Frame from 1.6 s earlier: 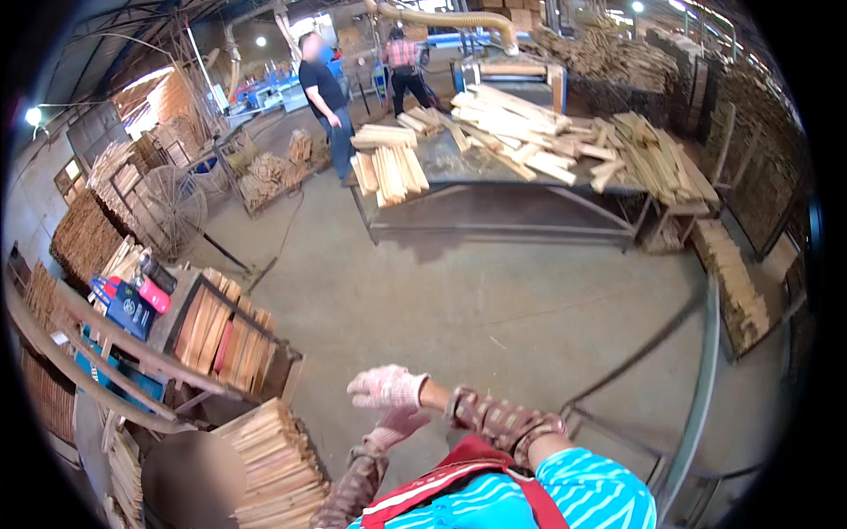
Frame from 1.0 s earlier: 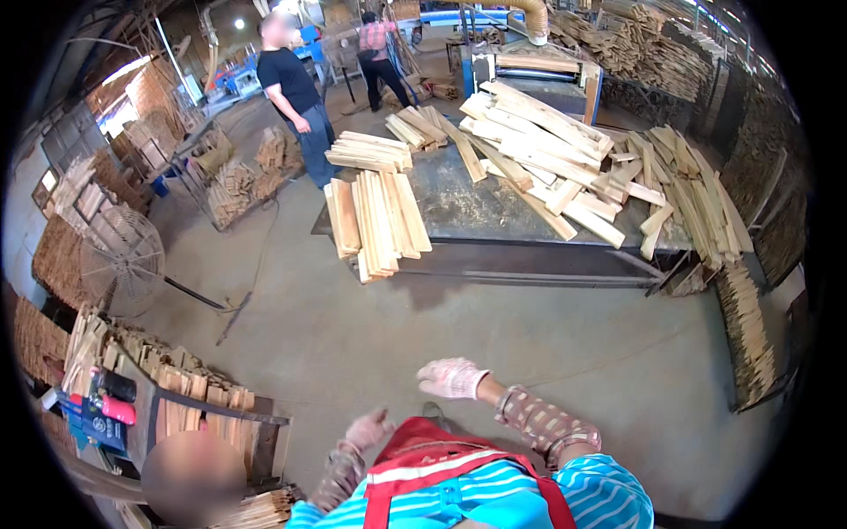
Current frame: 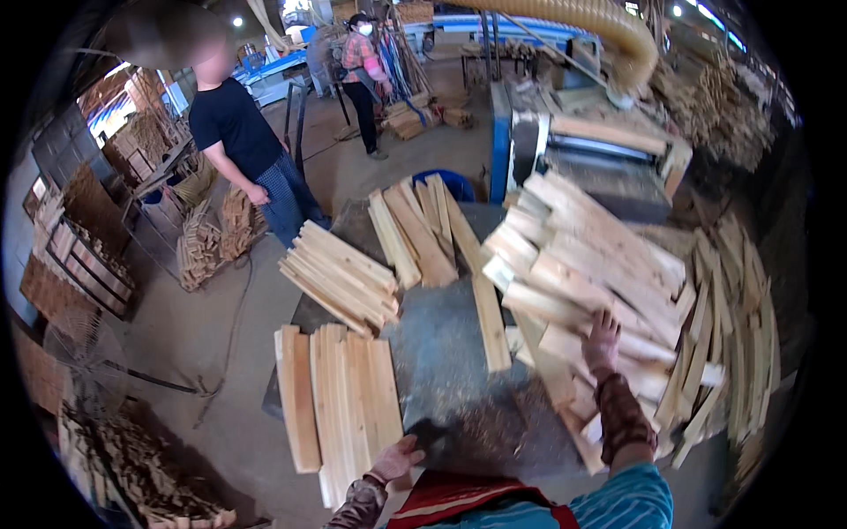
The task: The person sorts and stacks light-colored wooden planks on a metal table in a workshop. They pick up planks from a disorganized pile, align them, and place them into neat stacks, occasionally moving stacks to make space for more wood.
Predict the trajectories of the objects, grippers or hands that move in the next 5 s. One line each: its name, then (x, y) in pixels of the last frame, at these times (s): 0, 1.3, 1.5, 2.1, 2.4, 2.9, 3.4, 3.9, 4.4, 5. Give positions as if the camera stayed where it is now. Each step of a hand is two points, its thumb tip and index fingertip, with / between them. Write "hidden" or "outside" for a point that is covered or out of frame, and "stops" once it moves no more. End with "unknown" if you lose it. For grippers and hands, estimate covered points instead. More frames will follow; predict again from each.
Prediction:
bundle of long pale planks: hidden (539, 297) (540, 299) (464, 394) (471, 391) (460, 390) (466, 398) (494, 398) (468, 392) (456, 407)
left hand: (422, 450)/(414, 435) (517, 319)/(514, 317) (507, 331)/(506, 328) (464, 410)/(449, 404) (461, 412)/(452, 406) (475, 418)/(454, 416) (465, 406)/(434, 399) (554, 386)/(564, 377) (485, 448)/(478, 437) (469, 420)/(435, 409)
right hand: (582, 330)/(601, 309) (600, 307)/(605, 284) (514, 340)/(516, 320) (582, 403)/(590, 383) (468, 409)/(468, 409) (483, 353)/(496, 326) (538, 402)/(533, 383) (573, 431)/(577, 397) (538, 455)/(548, 414) (486, 469)/(488, 438)

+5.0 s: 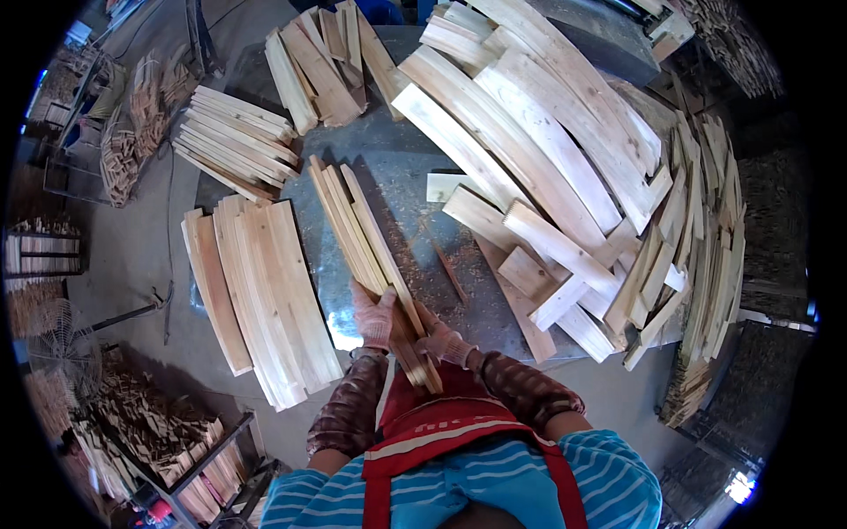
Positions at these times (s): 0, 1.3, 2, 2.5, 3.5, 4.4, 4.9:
bundle of long pale planks: (375, 275) (380, 265) (398, 286) (377, 265) stops
stack of medium-length pale planks: (273, 298) (273, 298) (273, 298) (273, 298) (273, 298) (275, 282) (280, 282)
short pale wooden plank: hidden hidden (375, 254) (329, 263) (327, 239) hidden hidden
left hand: (393, 289)/(355, 275) (406, 278)/(388, 246) (390, 291)/(360, 265) (328, 304)/(303, 278) (246, 154)/(237, 166) (256, 328)/(253, 328) (268, 366)/(272, 375)
right hand: (418, 347)/(421, 306) (760, 226)/(758, 213) (583, 205)/(604, 176) (414, 283)/(426, 256) (417, 299)/(414, 285) (309, 295)/(322, 271) (312, 302)/(324, 276)

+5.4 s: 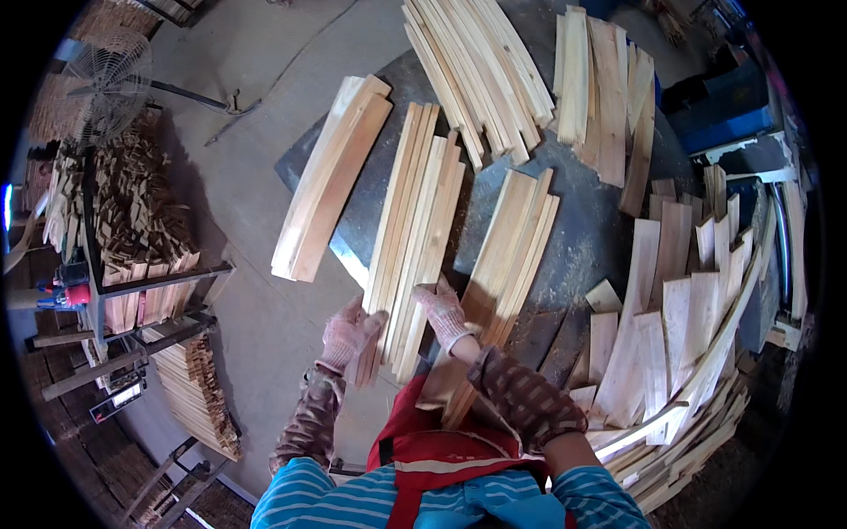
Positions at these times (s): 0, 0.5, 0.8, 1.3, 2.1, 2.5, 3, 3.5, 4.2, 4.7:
bundle of long pale planks: (498, 291) (498, 291) (498, 291) (498, 291) (498, 291) (498, 291) (498, 291) (487, 300) (491, 302) (513, 310)
stack of medium-length pale planks: (410, 241) (408, 243) (398, 243) (409, 245) (388, 244) (378, 241) (376, 241) (410, 256) (418, 251) (418, 251)
left hand: (379, 317)/(359, 298) (386, 292)/(371, 276) (388, 281)/(374, 268) (397, 288)/(366, 255) (350, 281)/(350, 253) (349, 277)/(352, 254) (356, 271)/(352, 253) (397, 287)/(372, 255) (479, 295)/(470, 286) (457, 316)/(451, 286)
right hand: (413, 290)/(421, 280) (414, 300)/(432, 279) (412, 292)/(430, 274) (423, 304)/(442, 285) (357, 262)/(387, 249) (366, 268)/(394, 260) (438, 308)/(447, 300) (474, 342)/(509, 331) (476, 337)/(521, 325) (484, 341)/(516, 334)

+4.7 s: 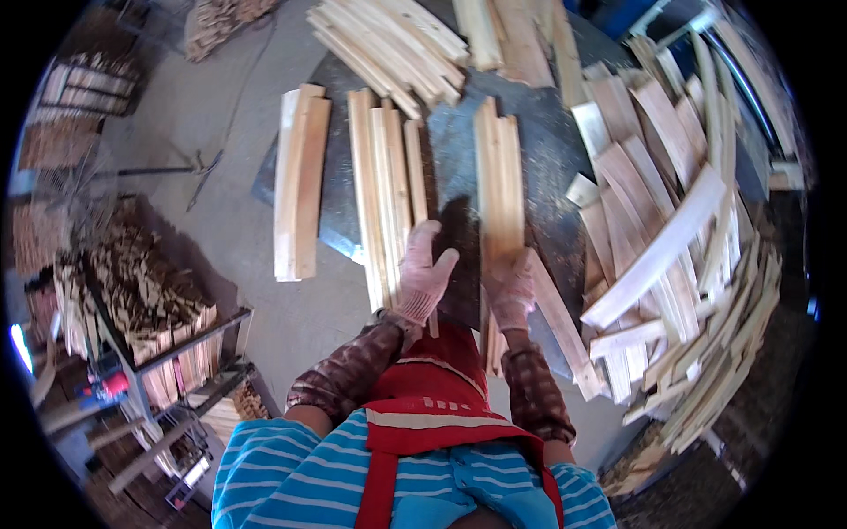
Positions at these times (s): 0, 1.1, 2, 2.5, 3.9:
stack of medium-length pale planks: (390, 205) (355, 193) (348, 155) (329, 85) (326, 71)
left hand: (449, 252)/(432, 227) (357, 213)/(349, 217) (358, 178)/(343, 163) (340, 102)/(325, 94) (338, 85)/(310, 87)
right hand: (489, 271)/(516, 254) (376, 221)/(395, 193) (378, 189)/(389, 173) (349, 78)/(361, 69) (376, 70)/(385, 40)

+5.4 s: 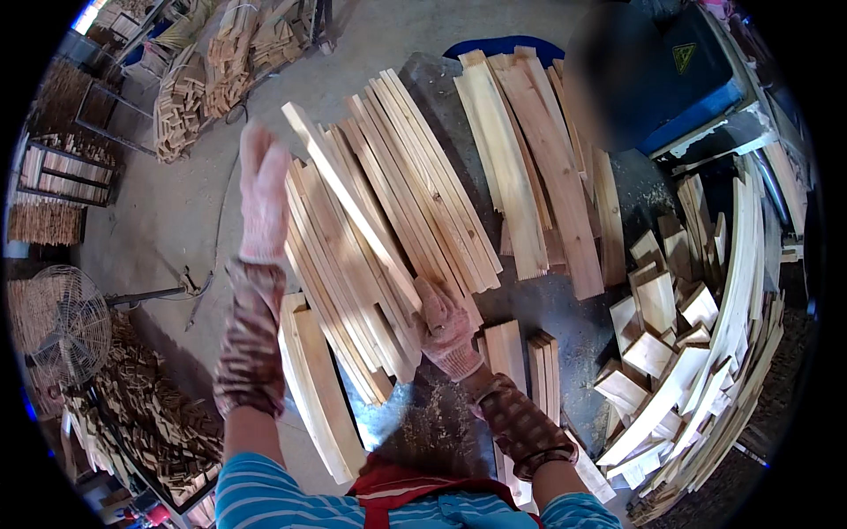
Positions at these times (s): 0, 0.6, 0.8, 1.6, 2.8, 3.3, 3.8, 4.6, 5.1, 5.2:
bundle of long pale planks: (524, 403) (524, 403) (524, 403) (524, 403) (524, 403) (524, 403) (520, 412) (508, 419) (501, 418) (501, 418)
pair of pale wooden planks: hidden hidden hidden (422, 170) (314, 302) (390, 385) (454, 442) (478, 448) (490, 433) (490, 432)
left hand: (291, 152)/(271, 133) (335, 276)/(309, 270) (345, 246)/(304, 227) (385, 86)/(365, 61) (310, 276)/(306, 268) (383, 397)/(395, 369) (450, 440)/(470, 422) (479, 442)/(486, 424) (502, 446)/(494, 418) (496, 444)/(488, 418)
right hand: (419, 315)/(424, 277) (476, 213)/(478, 180) (478, 215)/(482, 184) (476, 228)/(474, 198) (486, 235)/(487, 203) (397, 464)/(416, 430) (525, 445)/(572, 432) (507, 469)/(529, 445) (505, 458)/(527, 434) (503, 459)/(524, 433)

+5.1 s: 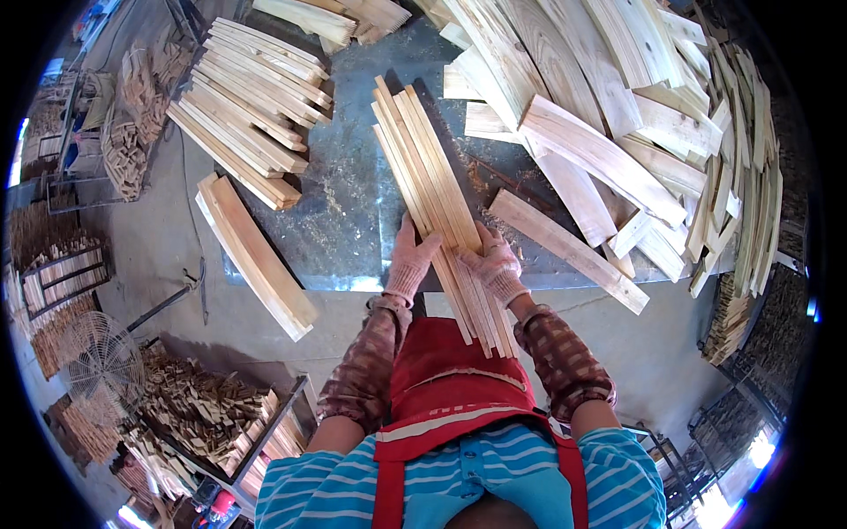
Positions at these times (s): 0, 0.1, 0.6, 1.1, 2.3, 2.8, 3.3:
bundle of long pale planks: (443, 218) (445, 219) (437, 216) (441, 212) (443, 203) (443, 227) (459, 231)
wide pinkish wooden plank: (606, 159) (606, 159) (606, 159) (606, 159) (606, 159) (606, 159) (583, 173)
left hand: (438, 233)/(418, 208) (435, 236)/(415, 213) (427, 234)/(413, 210) (423, 242)/(397, 230) (256, 177)/(247, 174) (448, 213)/(397, 190) (452, 221)/(396, 199)
right hand: (454, 252)/(479, 223) (450, 252)/(474, 224) (433, 253)/(473, 208) (452, 247)/(488, 200) (455, 250)/(481, 213) (456, 260)/(466, 227) (602, 228)/(619, 191)

